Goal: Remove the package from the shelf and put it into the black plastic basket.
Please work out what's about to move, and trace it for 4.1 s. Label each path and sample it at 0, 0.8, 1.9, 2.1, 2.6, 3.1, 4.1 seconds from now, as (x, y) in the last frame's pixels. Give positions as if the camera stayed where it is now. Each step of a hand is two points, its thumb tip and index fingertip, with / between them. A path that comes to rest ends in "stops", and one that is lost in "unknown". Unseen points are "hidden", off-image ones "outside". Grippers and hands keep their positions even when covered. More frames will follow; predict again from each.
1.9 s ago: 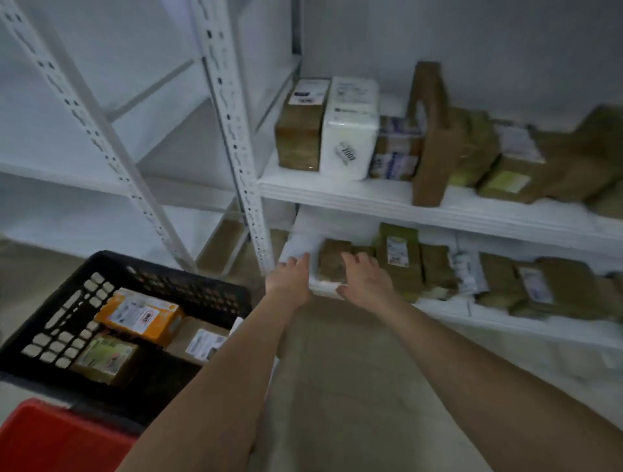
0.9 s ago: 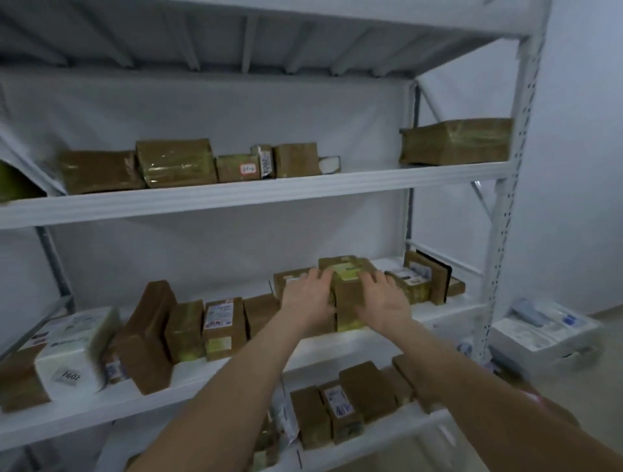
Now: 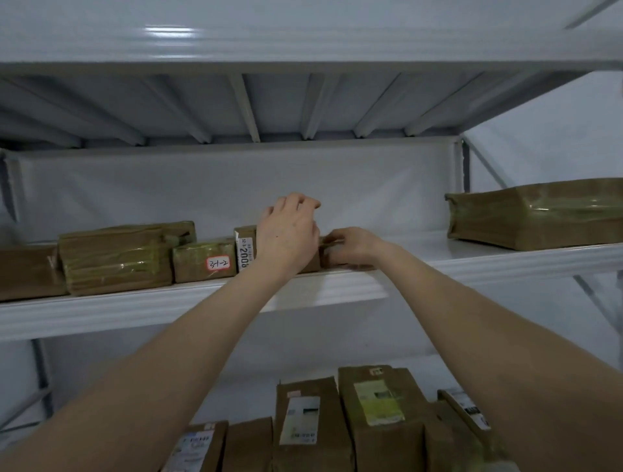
small flat box with white label and red stamp: (336, 252) (428, 250) (439, 241) (438, 245) (441, 249) (440, 267) outside
left hand: (311, 216)/(315, 196) (418, 259)/(385, 244) (407, 248)/(391, 228) (416, 260)/(408, 239) (408, 253)/(388, 232) (419, 286)/(400, 257) outside/(379, 471)
right hand: (322, 259)/(323, 247) (427, 250)/(434, 227) (452, 266)/(451, 241) (453, 271)/(453, 240) (462, 254)/(488, 209) (454, 293)/(452, 273) outside/(424, 451)

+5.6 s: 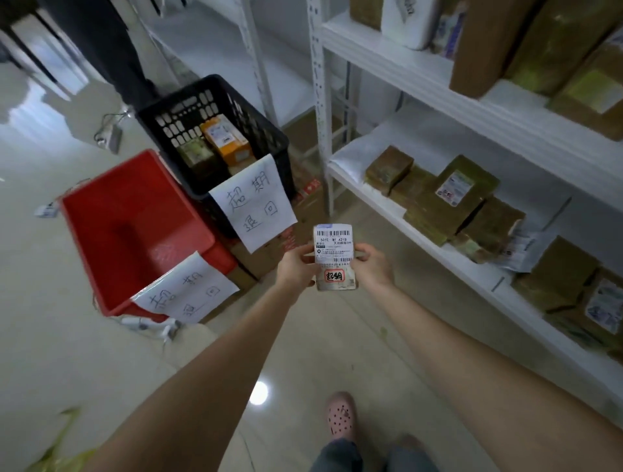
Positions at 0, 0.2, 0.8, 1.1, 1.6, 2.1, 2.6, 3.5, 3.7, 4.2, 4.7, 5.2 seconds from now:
small flat box with white label and red stamp: (334, 257) (301, 247) (234, 161) (204, 142) (218, 157) (216, 177) (215, 166) (217, 173) (217, 173) hidden hidden hidden
left hand: (319, 266)/(317, 248) (288, 257)/(285, 240) (222, 170)/(219, 164) (194, 150)/(192, 145) (210, 161)/(216, 165) (212, 173)/(216, 182) (218, 172)/(212, 169) (292, 121)/(300, 107) (358, 140)/(370, 119) outside unknown
right hand: (350, 259)/(346, 248) (317, 246)/(313, 236) (245, 154)/(243, 151) (213, 138)/(210, 134) (225, 150)/(222, 152) (223, 175)/(223, 175) (226, 161)/(232, 156) (309, 113)/(326, 106) (374, 132)/(392, 126) outside unknown

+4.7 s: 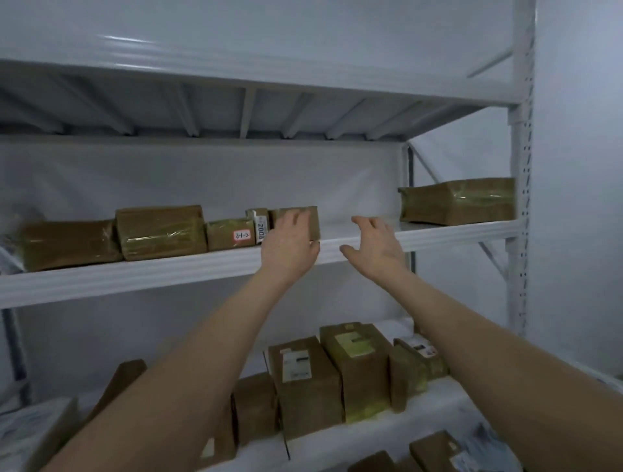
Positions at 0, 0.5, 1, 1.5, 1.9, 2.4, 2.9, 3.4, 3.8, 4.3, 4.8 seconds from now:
long brown cardboard box: (300, 223) (311, 224) (359, 212) (368, 194) (379, 218) stops
small flat box marked 2008: (259, 225) (259, 225) (259, 225) (259, 225) (259, 225) (259, 225) (269, 224) (319, 199) (337, 204) (363, 226) (346, 224)
left hand: (314, 237)/(304, 209) (310, 202)/(288, 192) (365, 213)/(360, 200) (386, 207)/(370, 186) (380, 220)/(374, 201) (271, 188)/(258, 171) (260, 199)/(254, 187) (308, 208)/(281, 197) (331, 218)/(327, 209) (294, 227)/(293, 207) (212, 209)/(216, 188)
right hand: (342, 242)/(355, 216) (315, 200)/(317, 215) (382, 211)/(379, 209) (389, 199)/(393, 181) (395, 209)/(388, 197) (287, 208)/(288, 189) (272, 210)/(277, 206) (335, 220)/(334, 205) (347, 216)/(345, 198) (327, 217)/(322, 201) (237, 233)/(239, 218)

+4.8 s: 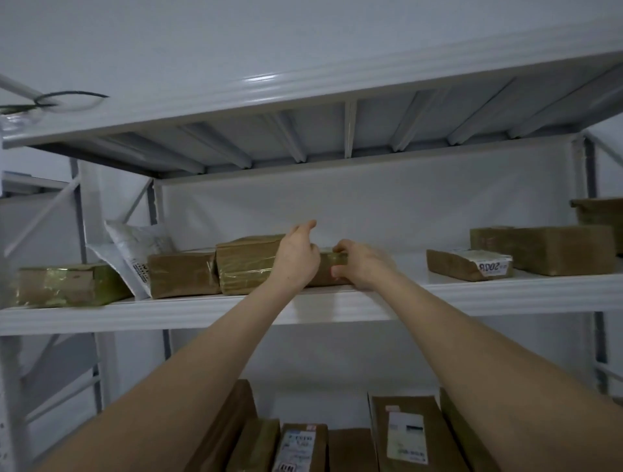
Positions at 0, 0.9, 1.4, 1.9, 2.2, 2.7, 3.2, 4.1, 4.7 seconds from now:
small taped box with red-edged number sticker: (329, 269) (363, 235) (396, 223) (372, 260) (394, 266) (422, 261) stops
large box wrapped in yellow tape: (248, 264) (248, 264) (248, 264) (248, 264) (248, 264) (248, 264) (300, 266) (308, 280) (278, 344)
left hand: (303, 242)/(309, 217) (337, 267)/(335, 230) (390, 251)/(365, 207) (361, 251)/(352, 232) (380, 257)/(372, 233) (268, 218)/(264, 199) (259, 230)/(254, 229) (248, 318)/(264, 269) (209, 294)/(239, 320)
right hand: (332, 269)/(335, 250) (373, 264)/(391, 235) (414, 254)/(430, 224) (386, 258)/(376, 234) (415, 246)/(397, 241) (303, 246)/(317, 228) (323, 216)/(331, 240) (363, 255)/(348, 267) (344, 291)/(338, 342)

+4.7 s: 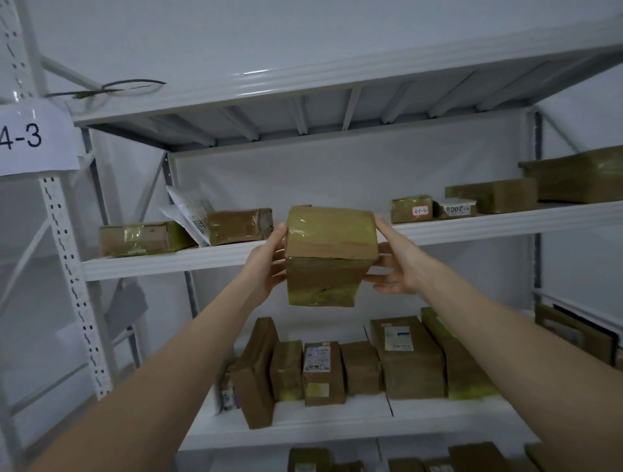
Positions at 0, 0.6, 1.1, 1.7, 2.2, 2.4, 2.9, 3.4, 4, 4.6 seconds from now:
large box wrapped in yellow tape: (330, 255) (335, 318) (352, 341) (354, 337) (371, 378) (367, 382) (352, 410) outside outside outside
left hand: (287, 225)/(303, 243) (304, 301)/(310, 307) (329, 336)/(328, 323) (345, 352)/(328, 348) (333, 328)/(306, 329) (346, 342)/(332, 346) (325, 405)/(318, 385) outside/(291, 455) outside outside
right hand: (372, 219)/(366, 253) (367, 325)/(363, 320) (382, 356)/(376, 343) (374, 349)/(385, 343) (367, 369)/(384, 352) (373, 373)/(382, 367) (366, 406)/(367, 387) outside/(340, 432) outside outside

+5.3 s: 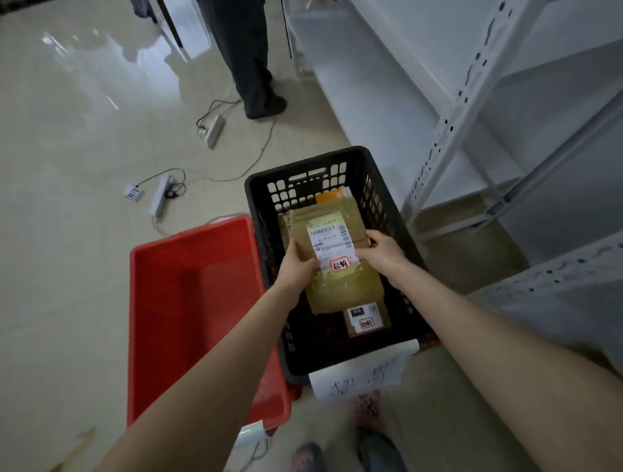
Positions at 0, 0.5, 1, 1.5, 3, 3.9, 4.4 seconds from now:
large box wrapped in yellow tape: (333, 254) (327, 311) (320, 314) (320, 321) hidden hidden hidden
left hand: (322, 262)/(309, 239) (325, 313)/(309, 307) (316, 288)/(318, 263) (338, 294)/(340, 252) unknown
right hand: (355, 253)/(359, 230) (345, 308)/(346, 293) (337, 308)/(338, 298) (352, 283)/(365, 262) unknown

